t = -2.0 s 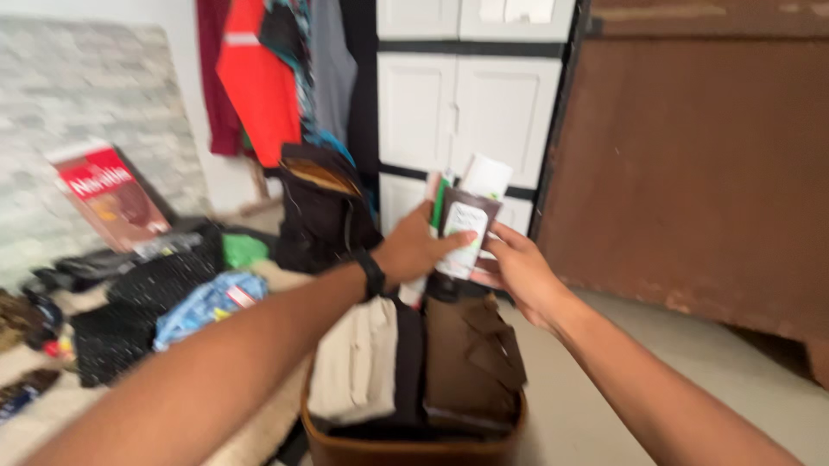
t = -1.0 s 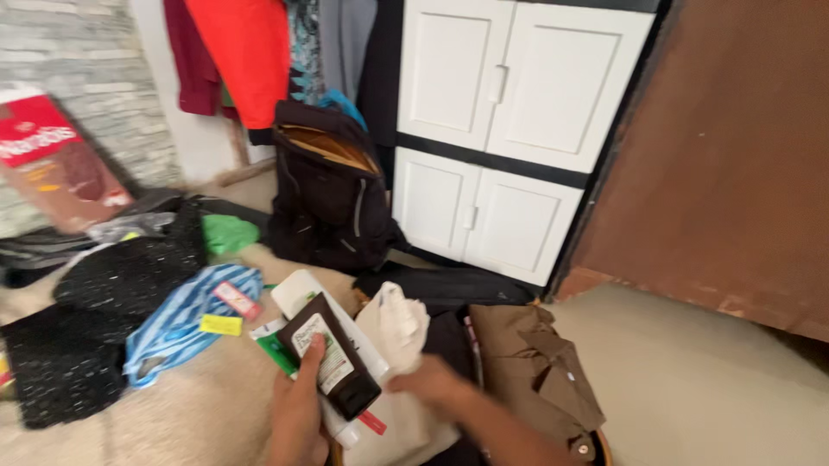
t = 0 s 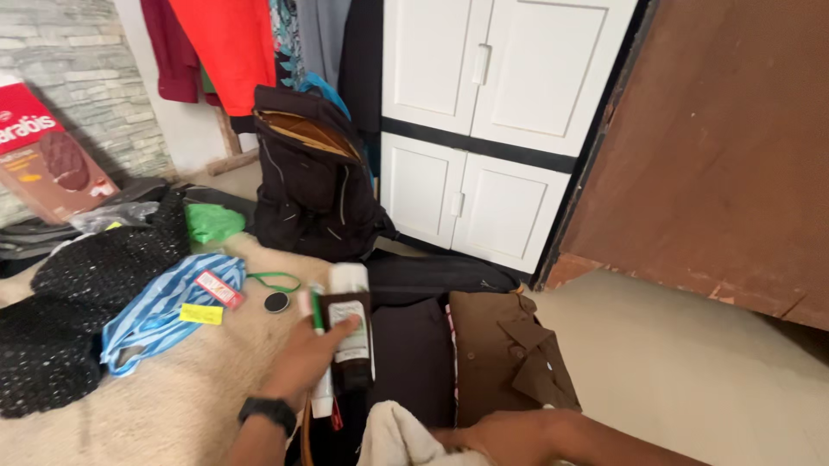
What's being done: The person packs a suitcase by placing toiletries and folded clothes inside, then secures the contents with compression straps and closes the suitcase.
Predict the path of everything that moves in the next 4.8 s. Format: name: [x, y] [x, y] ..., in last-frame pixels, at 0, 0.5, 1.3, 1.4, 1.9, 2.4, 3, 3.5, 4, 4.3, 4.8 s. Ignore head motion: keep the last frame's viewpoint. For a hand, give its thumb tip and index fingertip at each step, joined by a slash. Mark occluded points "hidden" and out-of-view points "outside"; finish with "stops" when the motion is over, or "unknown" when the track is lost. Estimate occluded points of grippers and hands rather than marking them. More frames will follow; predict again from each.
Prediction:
bunch of toiletry tubes and toothbrushes: [341, 337] [348, 332] [353, 320] [342, 316] [340, 355] [357, 319] [340, 332] [340, 365] stops
cream towel: [408, 443] [410, 418] [415, 409] [413, 409] [424, 421] [425, 414] [415, 412] [421, 439] [441, 451] [432, 453] [449, 446]
left hand: [352, 321]/[349, 324] [361, 347]/[335, 345] [366, 331]/[353, 321] [355, 334]/[341, 323] [344, 393]/[328, 385] [368, 329]/[356, 329] [366, 347]/[353, 339] [374, 447]/[383, 412] [368, 465]/[372, 449] outside/[383, 454] outside/[373, 452]
right hand: outside/[429, 432] [469, 461]/[432, 424] [467, 459]/[435, 429] [466, 461]/[434, 432] outside/[437, 440] [475, 465]/[447, 442] outside/[450, 452] [473, 453]/[446, 452] [426, 412]/[410, 410] [419, 412]/[378, 401] [454, 429]/[440, 409]

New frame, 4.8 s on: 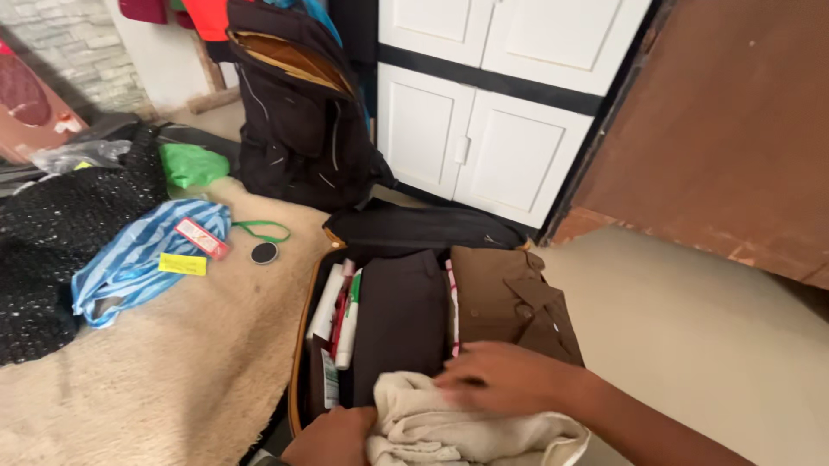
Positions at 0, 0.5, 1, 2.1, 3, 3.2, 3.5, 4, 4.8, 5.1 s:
bunch of toiletry tubes and toothbrushes: [337, 324] [337, 324] [337, 324] [337, 324] [337, 324] [337, 324] [337, 324] [337, 324] [323, 318] [326, 308]
cream towel: [453, 427] [458, 431] [465, 431] [441, 441] [418, 427] [466, 458] [464, 446] [422, 453] stops
left hand: [367, 444]/[370, 420] outside/[452, 425] [463, 457]/[462, 423] outside/[416, 437] [372, 423]/[351, 416] outside/[456, 439] [443, 442]/[443, 421] [460, 433]/[463, 371] [288, 355]/[265, 339] [288, 352]/[286, 323]
right hand: [460, 406]/[445, 381] outside/[463, 445] outside/[485, 447] outside/[460, 445] [426, 444]/[444, 437] [437, 454]/[435, 446] outside/[474, 422] [479, 401]/[475, 363] [300, 363]/[304, 321] [311, 365]/[320, 347]

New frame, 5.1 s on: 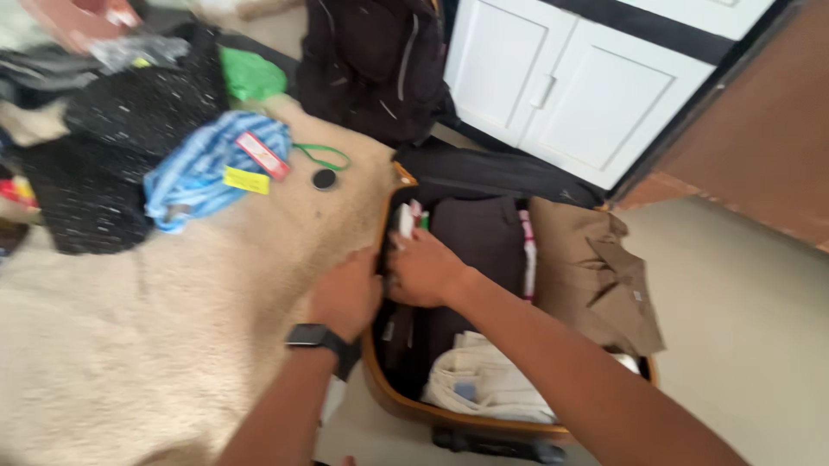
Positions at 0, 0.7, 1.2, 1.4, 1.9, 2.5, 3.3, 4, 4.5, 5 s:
bunch of toiletry tubes and toothbrushes: [407, 239] [419, 246] [419, 248] [416, 246] [436, 237] [444, 238] [450, 238] [448, 235] [443, 232] [440, 230]
left hand: [377, 274]/[375, 247] [388, 266]/[405, 247] [378, 295]/[373, 283] [392, 299]/[387, 282] [396, 292]/[399, 277] [397, 303]/[392, 290] [410, 290]/[402, 286] [406, 302]/[399, 297] [396, 279]/[393, 282] [386, 288]/[387, 288]
right hand: [393, 291]/[399, 276] [397, 287]/[393, 278] [398, 311]/[406, 295] [398, 306]/[397, 289] [420, 299]/[415, 293] [420, 303]/[420, 289] [426, 308]/[432, 290] [425, 312]/[429, 293] [419, 311]/[417, 292] [422, 304]/[425, 291]

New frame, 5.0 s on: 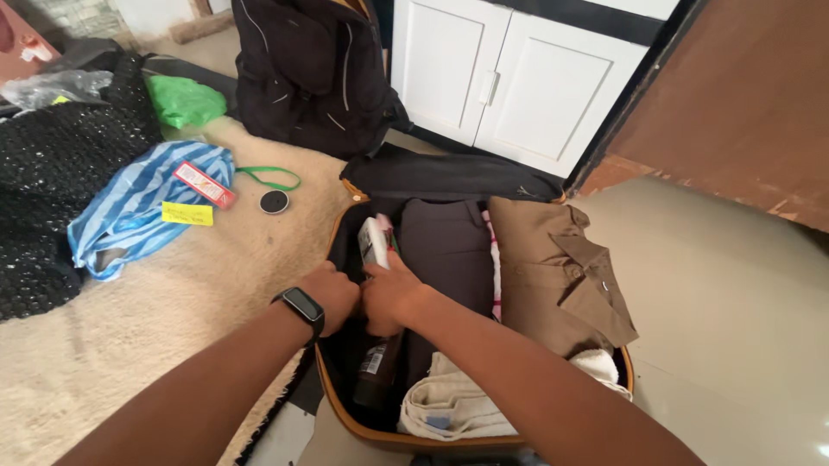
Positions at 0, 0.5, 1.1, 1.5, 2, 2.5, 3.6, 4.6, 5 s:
bunch of toiletry tubes and toothbrushes: [377, 254] [382, 257] [383, 256] [395, 252] [386, 245] [380, 243] [388, 254] [402, 283] [400, 277]
left hand: [339, 315]/[341, 315] [358, 316]/[350, 313] [373, 323]/[365, 306] [368, 317]/[358, 309] [390, 309]/[387, 305] [390, 302]/[387, 299] [391, 301]/[384, 299] [400, 304]/[375, 300] [409, 307]/[397, 305]
right hand: [379, 327]/[382, 312] [380, 329]/[381, 311] [382, 325]/[387, 308] [386, 319]/[393, 304] [373, 281]/[363, 284] [363, 298]/[365, 292] [368, 301]/[357, 278] [363, 292]/[371, 282] [341, 246]/[351, 253]

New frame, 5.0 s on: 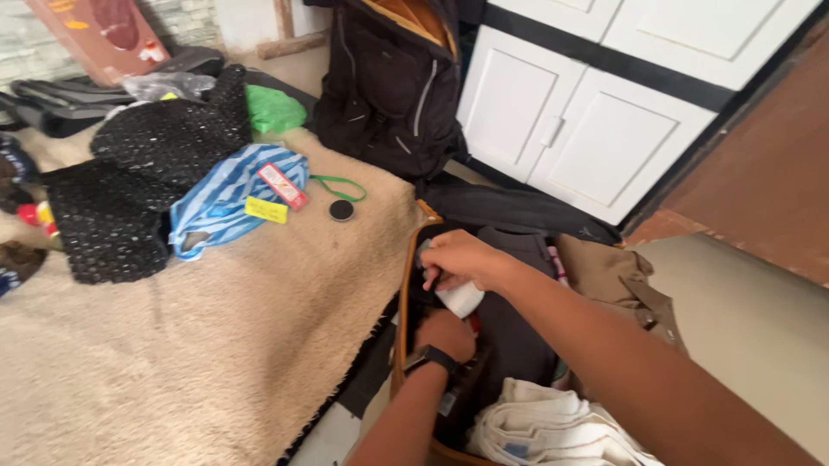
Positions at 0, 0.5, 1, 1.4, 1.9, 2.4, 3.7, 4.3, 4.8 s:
folded brown collared shirt: [619, 293] [619, 293] [619, 293] [619, 293] [619, 293] [619, 293] [591, 321] stops
black compression strap: [434, 277] [448, 281] [433, 295] [379, 255] [405, 292] hidden hidden hidden hidden
left hand: [467, 328]/[453, 324] [458, 299]/[442, 272] [419, 286]/[414, 288] [364, 230]/[353, 244] [384, 293]/[390, 292] [394, 297]/[387, 272] [667, 321]/[641, 283] [656, 320]/[637, 282] [652, 319]/[634, 281]
right hand: [419, 260]/[428, 267] [443, 255]/[446, 262] [444, 291]/[428, 289] [434, 313]/[418, 304] [459, 341]/[449, 330] [520, 341]/[509, 332] [681, 362]/[676, 359] [619, 369]/[612, 359] [618, 356]/[611, 350]

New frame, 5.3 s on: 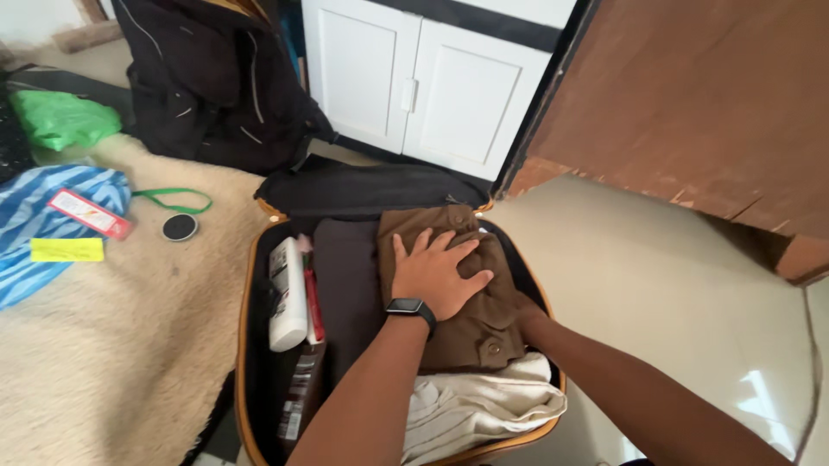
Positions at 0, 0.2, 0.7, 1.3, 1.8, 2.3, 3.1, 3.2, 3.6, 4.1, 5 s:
folded brown collared shirt: [448, 291] [442, 295] [447, 288] [451, 289] [423, 276] [414, 265] [415, 268] [416, 269] [424, 270] [415, 279] [415, 264]
left hand: [486, 278]/[472, 242] [486, 280]/[470, 244] [487, 278]/[473, 239] [484, 278]/[475, 225] [523, 295]/[513, 287] [516, 292]/[495, 281] [509, 285]/[492, 277] [505, 286]/[491, 279] [509, 294]/[501, 284] [473, 302]/[476, 292] [497, 300]/[489, 294]
right hand: [476, 305]/[471, 302] [480, 302]/[473, 300] [483, 304]/[473, 293] [480, 291]/[473, 298] [475, 296]/[471, 299] [471, 293]/[469, 295] [485, 305]/[482, 296] [492, 311]/[481, 304] [493, 333]/[482, 311] [489, 344]/[474, 323] [483, 327]/[479, 325]

